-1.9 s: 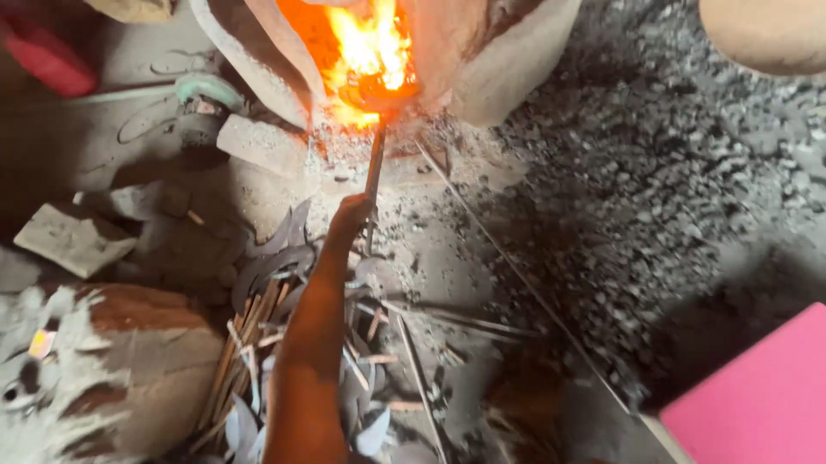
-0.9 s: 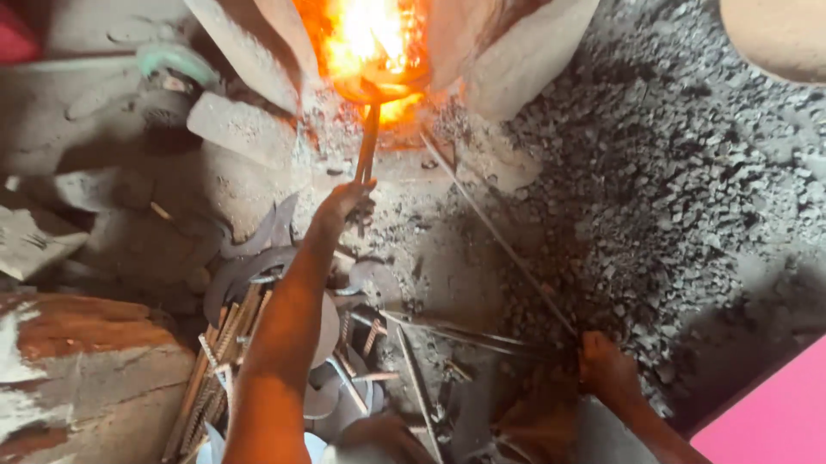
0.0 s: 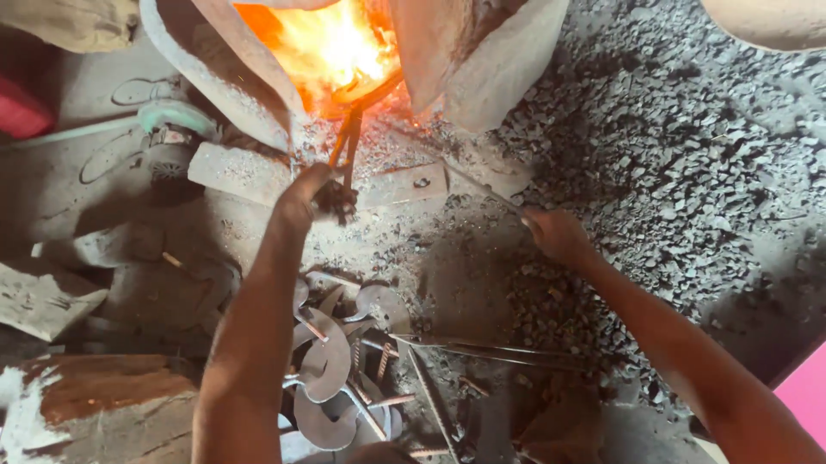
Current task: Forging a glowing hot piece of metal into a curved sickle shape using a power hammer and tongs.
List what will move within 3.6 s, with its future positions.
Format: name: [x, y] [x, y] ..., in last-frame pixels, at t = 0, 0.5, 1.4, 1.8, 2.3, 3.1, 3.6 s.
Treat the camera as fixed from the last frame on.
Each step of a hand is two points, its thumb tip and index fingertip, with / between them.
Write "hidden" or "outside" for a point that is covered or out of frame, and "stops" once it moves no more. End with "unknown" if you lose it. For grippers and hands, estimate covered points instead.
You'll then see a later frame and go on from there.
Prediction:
long metal tongs: [347, 157] [373, 192] [365, 197] [362, 197] [359, 194] [355, 220] [329, 214]
long thin metal poker rod: [471, 180] [499, 233] [420, 200] [455, 245] [452, 273] [494, 270] [493, 286]
sickle blank with glowing tang: hidden hidden hidden hidden hidden [368, 149] [348, 139]
bunch of curved sickle blanks: [369, 90] [368, 104] stops
left hand: [345, 167]/[347, 179] [388, 225]/[389, 232] [374, 230]/[377, 230] [369, 226]/[375, 226] [375, 219]/[373, 225] [363, 244]/[362, 248] [331, 243]/[329, 262]
right hand: [527, 220]/[523, 208] [592, 329]/[591, 318] [425, 231]/[423, 236] [498, 324]/[486, 324] [506, 356]/[490, 357] [562, 380]/[565, 365] [568, 391]/[575, 373]

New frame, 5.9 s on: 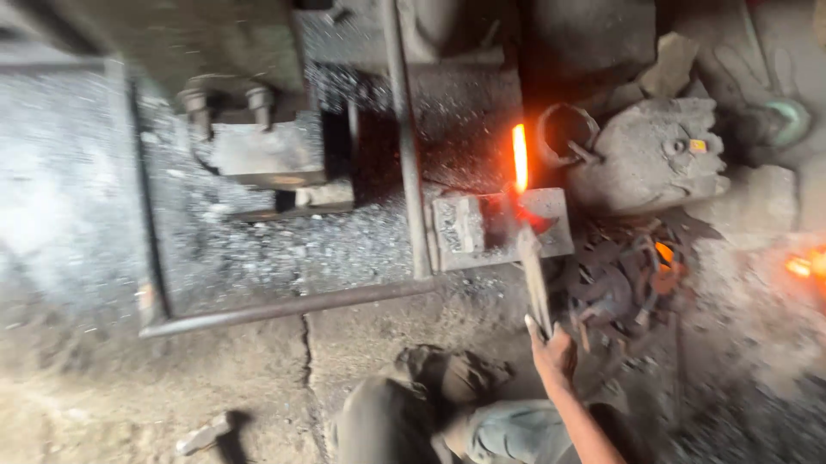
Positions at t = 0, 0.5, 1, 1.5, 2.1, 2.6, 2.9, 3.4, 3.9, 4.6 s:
long metal tongs: [536, 290] [456, 417] [382, 406] [354, 357] [338, 318] [339, 316] [344, 330] [361, 336] [364, 347] [358, 352]
sickle blank with glowing tang: [523, 193] [493, 287] [362, 298] [309, 246] [290, 202] [290, 196] [298, 211] [317, 219] [332, 238] [331, 249]
right hand: [529, 321]/[542, 335] [465, 407]/[471, 434] [378, 398]/[393, 422] [352, 334]/[362, 360] [343, 326]/[343, 346] [340, 323]/[344, 343] [345, 326]/[351, 349] [362, 337]/[363, 361] [366, 351]/[368, 374] [363, 362]/[363, 380]

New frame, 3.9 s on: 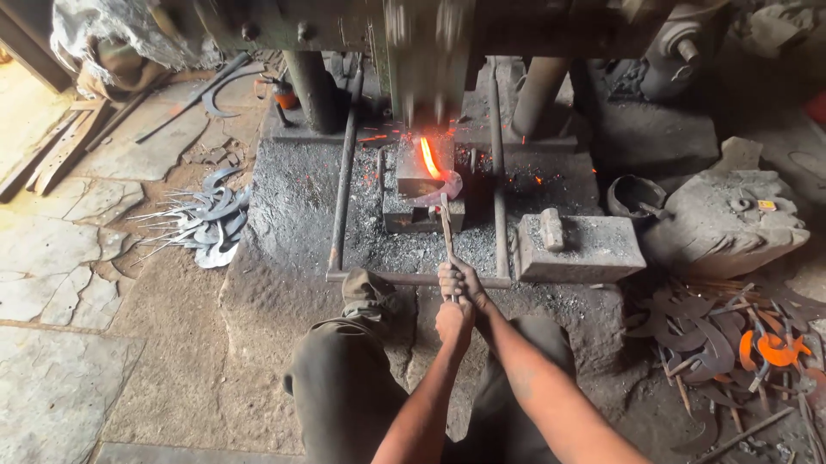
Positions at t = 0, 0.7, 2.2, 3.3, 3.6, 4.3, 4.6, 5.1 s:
long metal tongs: [450, 254] [446, 258] [452, 271] [452, 277] [453, 281] [447, 277] [449, 275] [439, 268]
sickle blank with glowing tang: [443, 178] [441, 185] [447, 194] [436, 188] [439, 189] [429, 188] [431, 186] [436, 187]
left hand: [463, 296]/[458, 309] [461, 307]/[456, 320] [462, 314]/[462, 333] [462, 314]/[470, 345] [459, 315]/[470, 342] [457, 312]/[465, 344] [457, 313]/[464, 345] [448, 309]/[442, 325]
right hand: [451, 252]/[452, 267] [449, 262]/[447, 275] [450, 272]/[456, 288] [440, 282]/[452, 299] [440, 281]/[450, 298] [432, 282]/[442, 297] [435, 282]/[447, 297] [439, 263]/[441, 279]

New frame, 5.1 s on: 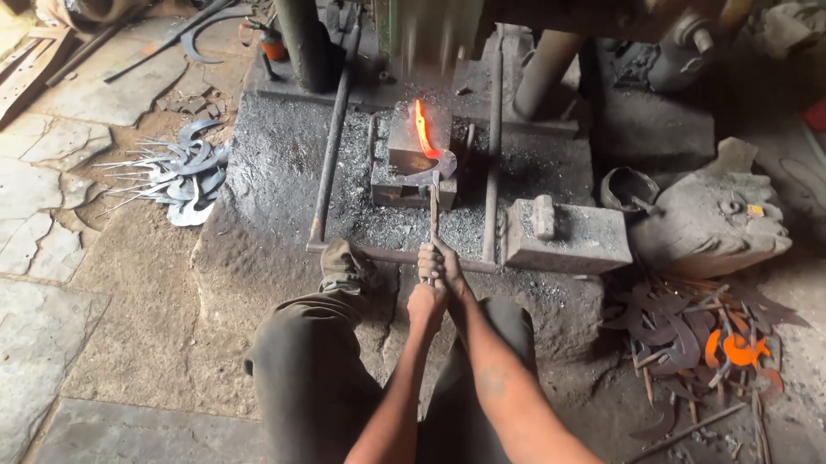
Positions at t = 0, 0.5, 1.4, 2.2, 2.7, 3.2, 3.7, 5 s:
left hand: [439, 279]/[431, 294] [440, 280]/[431, 295] [448, 281]/[441, 295] [449, 289]/[454, 314] [443, 287]/[436, 303] [447, 290]/[454, 320] [444, 290]/[435, 303] [448, 285]/[451, 316]
right hand: [434, 234]/[435, 249] [436, 234]/[436, 251] [439, 236]/[444, 254] [428, 252]/[439, 269] [438, 242]/[441, 258] [429, 255]/[440, 272] [439, 245]/[439, 260] [431, 249]/[439, 266]

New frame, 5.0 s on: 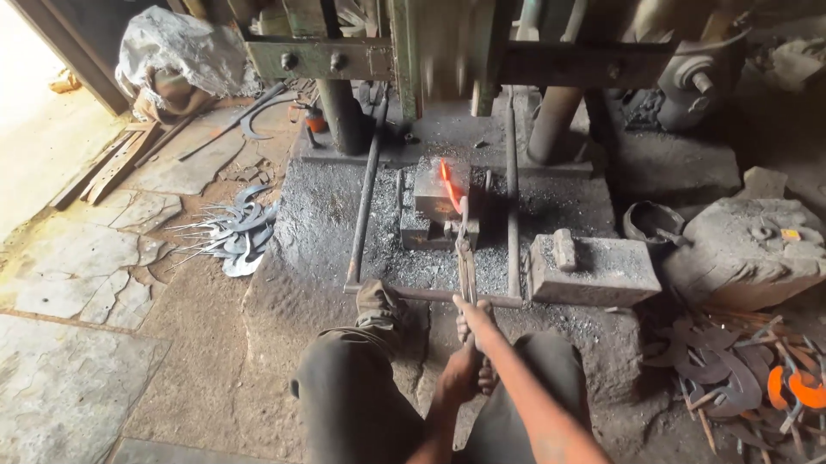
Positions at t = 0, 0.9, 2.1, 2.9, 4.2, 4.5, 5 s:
long metal tongs: [469, 291] [464, 294] [466, 307] [464, 303] [460, 311] [466, 311] [455, 303]
sickle blank with glowing tang: [460, 208] [464, 223] [458, 220] [465, 228] [462, 231] [457, 217] [455, 231]
left hand: [471, 330]/[476, 363] [473, 339]/[472, 360] [475, 351]/[479, 372] [473, 347]/[472, 369] [469, 354]/[472, 385] [472, 348]/[481, 374] [463, 347]/[464, 370]
right hand: [452, 296]/[461, 312] [462, 295]/[465, 311] [453, 307]/[459, 320] [463, 305]/[464, 319] [456, 313]/[460, 330] [453, 317]/[461, 333] [454, 305]/[460, 323]

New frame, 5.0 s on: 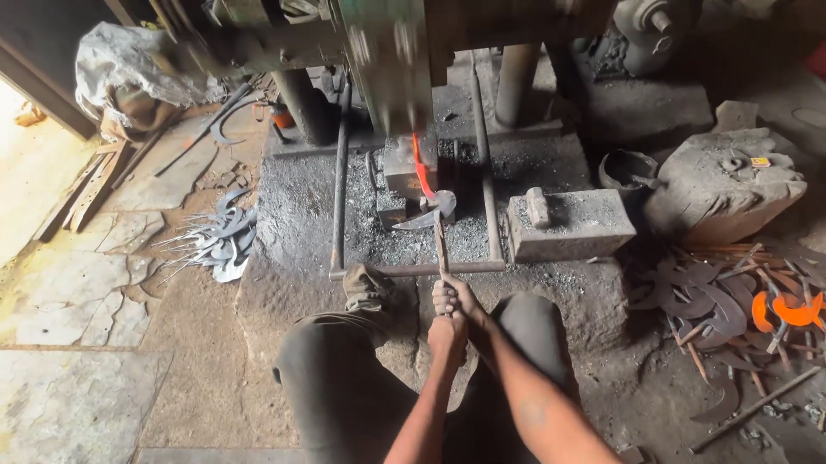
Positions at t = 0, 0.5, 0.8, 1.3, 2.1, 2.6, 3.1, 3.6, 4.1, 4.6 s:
long metal tongs: [443, 267] [452, 267] [453, 268] [447, 270] [450, 261] [460, 269] [462, 271] [455, 270] [466, 270] [443, 238]
sickle blank with glowing tang: [434, 196] [432, 186] [435, 184] [437, 196] [439, 190] [440, 187] [441, 187] [440, 196] [434, 184] [416, 163]
left hand: [456, 308]/[460, 329] [463, 303]/[472, 328] [467, 304]/[476, 327] [462, 317]/[467, 340] [467, 304]/[473, 326] [470, 303]/[480, 328] [477, 304]/[486, 329] [474, 311]/[473, 332] [485, 306]/[495, 324] [454, 280]/[469, 294]
right hand: [442, 269]/[450, 285] [440, 276]/[448, 288] [442, 277]/[452, 290] [445, 273]/[455, 290] [445, 269]/[454, 284] [446, 272]/[454, 287] [453, 276]/[464, 289] [454, 270]/[460, 286] [454, 278]/[460, 289] [433, 246]/[444, 263]

